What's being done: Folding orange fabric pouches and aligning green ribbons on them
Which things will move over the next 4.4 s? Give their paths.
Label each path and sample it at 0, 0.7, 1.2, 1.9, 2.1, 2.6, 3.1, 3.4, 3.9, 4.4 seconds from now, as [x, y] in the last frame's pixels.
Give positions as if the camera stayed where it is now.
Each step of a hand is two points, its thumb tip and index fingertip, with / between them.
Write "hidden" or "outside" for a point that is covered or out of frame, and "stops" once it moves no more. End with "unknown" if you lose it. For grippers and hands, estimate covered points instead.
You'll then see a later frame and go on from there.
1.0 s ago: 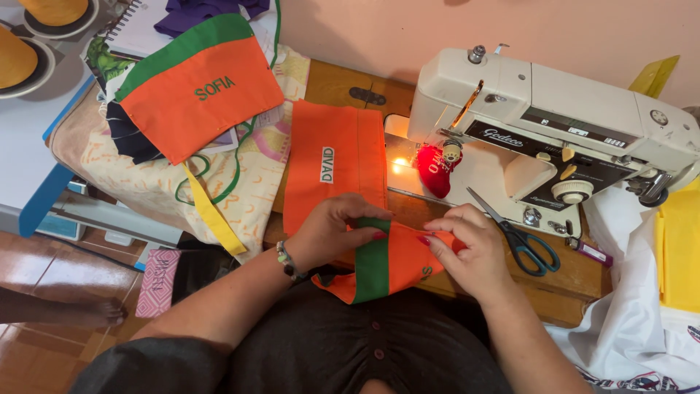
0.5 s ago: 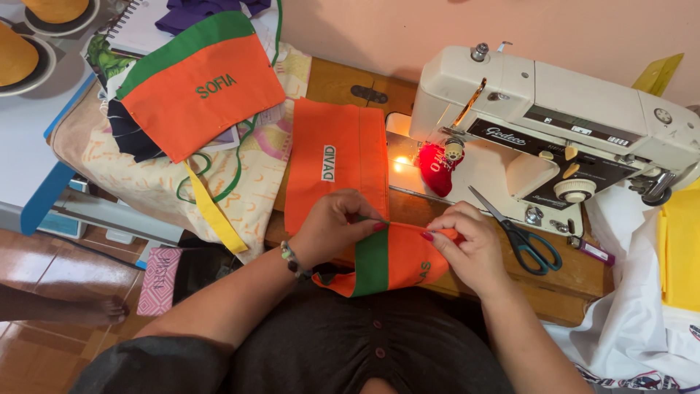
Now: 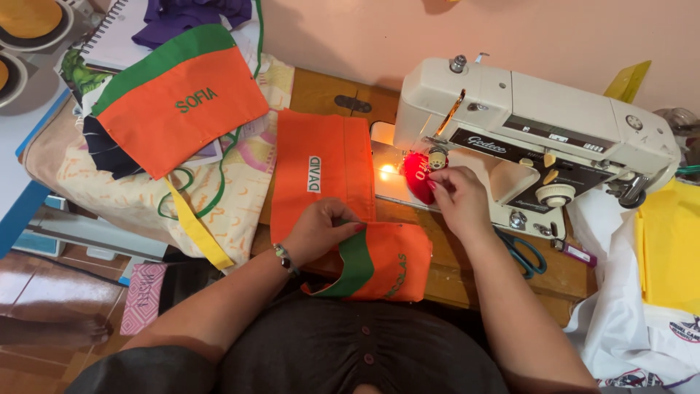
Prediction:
orange pouch with green band, embroidered NICOLAS: [377, 262] [377, 262] [373, 263] [372, 276] [373, 277] [373, 277] [372, 273] [370, 279] [370, 291] [375, 302]
small sewing pin: hidden hidden [404, 206] [379, 238] [381, 240] [378, 239] [378, 238] [381, 245] [388, 255] hidden
left hand: [358, 227]/[357, 224] [357, 227]/[357, 223] [359, 229]/[360, 225] [368, 239]/[368, 242] [369, 247]/[369, 243] [363, 240]/[365, 239] [365, 245]/[366, 244] [368, 246]/[373, 245] [371, 253]/[384, 255] [377, 269]/[390, 279]
right hand: [435, 185]/[434, 177] [432, 173]/[439, 168] [415, 211]/[411, 209] [390, 239]/[388, 239] [388, 239]/[389, 238] [387, 240]/[388, 240] [387, 239]/[387, 239] [388, 247]/[386, 247] [395, 262]/[394, 258] [401, 283]/[394, 265]

